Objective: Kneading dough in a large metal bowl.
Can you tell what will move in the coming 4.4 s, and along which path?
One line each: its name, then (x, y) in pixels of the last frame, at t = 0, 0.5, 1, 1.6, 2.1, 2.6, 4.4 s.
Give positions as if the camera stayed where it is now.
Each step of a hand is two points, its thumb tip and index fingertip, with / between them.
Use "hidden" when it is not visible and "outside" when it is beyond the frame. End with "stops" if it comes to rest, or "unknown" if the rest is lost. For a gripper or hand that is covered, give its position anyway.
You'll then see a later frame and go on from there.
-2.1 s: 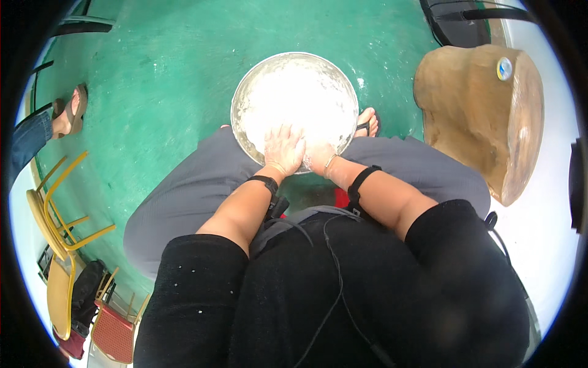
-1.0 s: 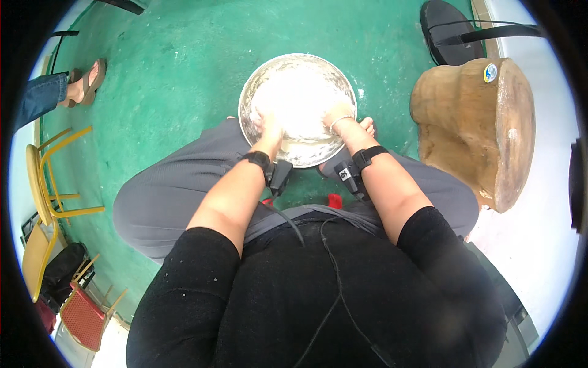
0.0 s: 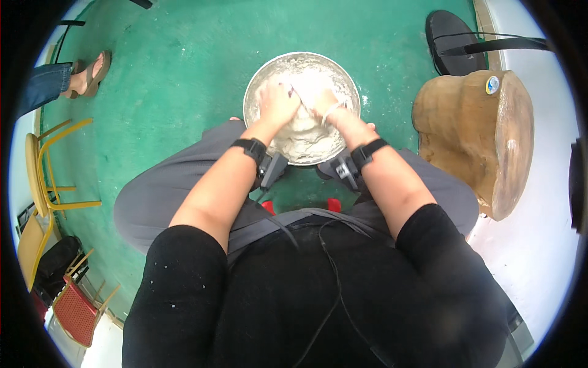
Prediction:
left hand: (296, 90)/(288, 84) (301, 146)/(295, 125) (298, 92)/(291, 77) (291, 109)/(280, 100) (300, 135)/(293, 115) (295, 85)/(288, 80) (302, 81)/(293, 78)
right hand: (295, 93)/(294, 87) (295, 138)/(301, 125) (292, 82)/(297, 71) (291, 119)/(294, 111) (289, 144)/(296, 122) (287, 87)/(294, 80) (291, 64)/(300, 79)

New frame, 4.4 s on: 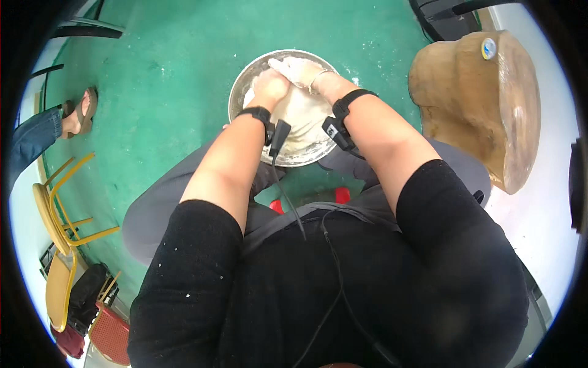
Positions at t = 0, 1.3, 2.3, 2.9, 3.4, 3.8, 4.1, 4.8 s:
white dough: (296, 106) (290, 116) (289, 124) (289, 117) (291, 108) (283, 107) (283, 107) (296, 117)
left hand: (287, 76)/(278, 75) (295, 106)/(299, 88) (300, 142)/(296, 127) (300, 118)/(299, 98) (310, 90)/(310, 78) (242, 87)/(252, 89) (262, 88)/(265, 95) (307, 134)/(299, 112)
right hand: (270, 63)/(285, 75) (298, 119)/(299, 98) (300, 155)/(300, 140) (306, 124)/(310, 103) (301, 126)/(313, 111) (266, 64)/(279, 68) (264, 89)/(277, 84) (293, 138)/(300, 118)

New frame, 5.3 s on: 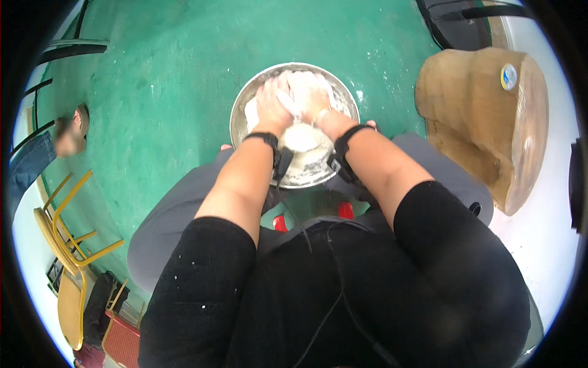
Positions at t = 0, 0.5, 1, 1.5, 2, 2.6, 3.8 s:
white dough: (296, 117) (293, 136) (293, 145) (290, 125) (292, 123) (298, 141) (274, 119)
left hand: (295, 93)/(287, 75) (294, 131)/(286, 112) (306, 165)/(295, 143) (296, 128)/(290, 108) (285, 103)/(284, 99) (310, 162)/(302, 137) (247, 122)/(239, 117)
right hand: (281, 96)/(289, 83) (279, 153)/(288, 131) (292, 163)/(294, 140) (289, 117)/(289, 103) (277, 94)/(289, 96) (297, 167)/(310, 150) (297, 139)/(301, 129)

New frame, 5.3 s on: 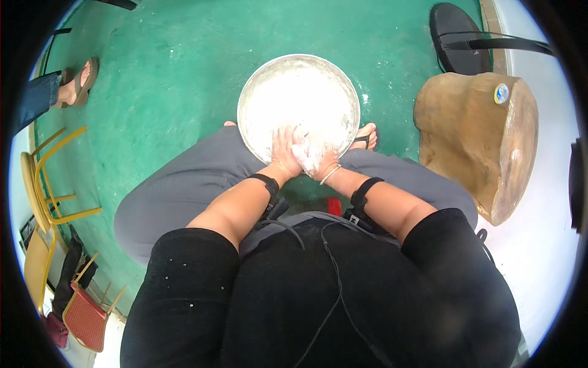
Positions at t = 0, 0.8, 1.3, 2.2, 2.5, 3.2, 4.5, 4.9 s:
white dough: (299, 129) (308, 108) (300, 135) (300, 113) (305, 118) (297, 131) (300, 139) (296, 136)
left hand: (307, 150)/(301, 127) (312, 79)/(303, 74) (310, 158)/(305, 139) (299, 86)/(294, 73) (317, 110)/(310, 95) (301, 160)/(302, 134) (297, 166)/(298, 143) (296, 150)/(300, 134)
right hand: (293, 150)/(300, 136) (298, 73)/(307, 77) (298, 157)/(307, 143) (288, 76)/(298, 77) (300, 103)/(301, 102) (312, 160)/(310, 152) (313, 158)/(315, 150) (311, 150)/(312, 146)

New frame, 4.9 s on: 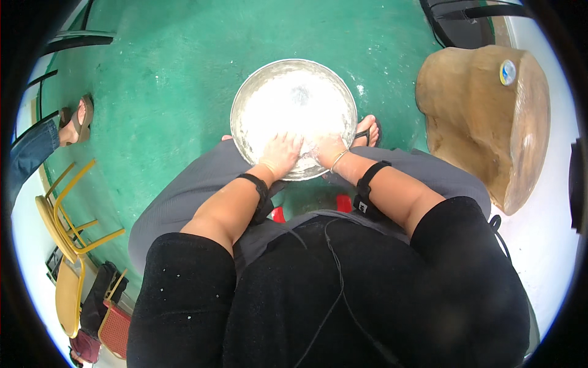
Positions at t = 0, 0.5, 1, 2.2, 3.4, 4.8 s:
white dough: (296, 138) (295, 116) (297, 116) (297, 140) (296, 135) (306, 118)
left hand: (297, 153)/(298, 136) (290, 111)/(294, 90) (282, 107)/(278, 100) (296, 164)/(291, 144) (281, 167)/(293, 146) (302, 110)/(300, 87)
right hand: (313, 150)/(314, 145) (312, 109)/(312, 97) (312, 133)/(314, 123) (312, 160)/(310, 157) (317, 143)/(317, 134) (314, 108)/(312, 98)

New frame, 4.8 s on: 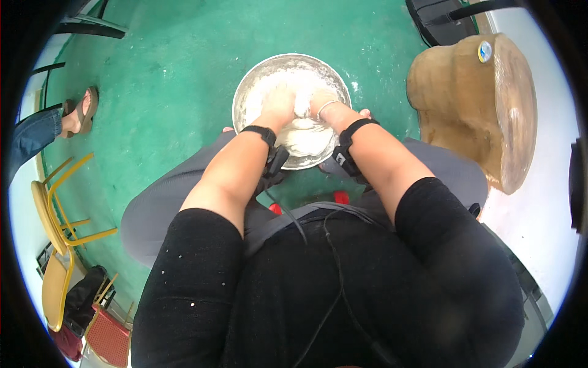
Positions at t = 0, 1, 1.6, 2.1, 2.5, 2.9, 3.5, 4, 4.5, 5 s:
white dough: (297, 117) (286, 139) (292, 117) (289, 142) (289, 139) (288, 134) (279, 116) (286, 107) (291, 113) (292, 132)
left hand: (293, 109)/(290, 88) (280, 138)/(284, 126) (287, 114)/(283, 89) (283, 173)/(278, 150) (283, 156)/(282, 144) (286, 136)/(289, 113) (253, 122)/(254, 118) (266, 86)/(261, 85) (297, 125)/(290, 95) (290, 157)/(286, 141)
right hand: (304, 107)/(302, 99) (299, 149)/(296, 145) (304, 110)/(306, 103) (308, 170)/(308, 162) (298, 152)/(296, 148) (298, 126)/(301, 122) (295, 128)/(296, 121) (286, 88)/(289, 74) (311, 108)/(297, 94) (300, 154)/(300, 149)

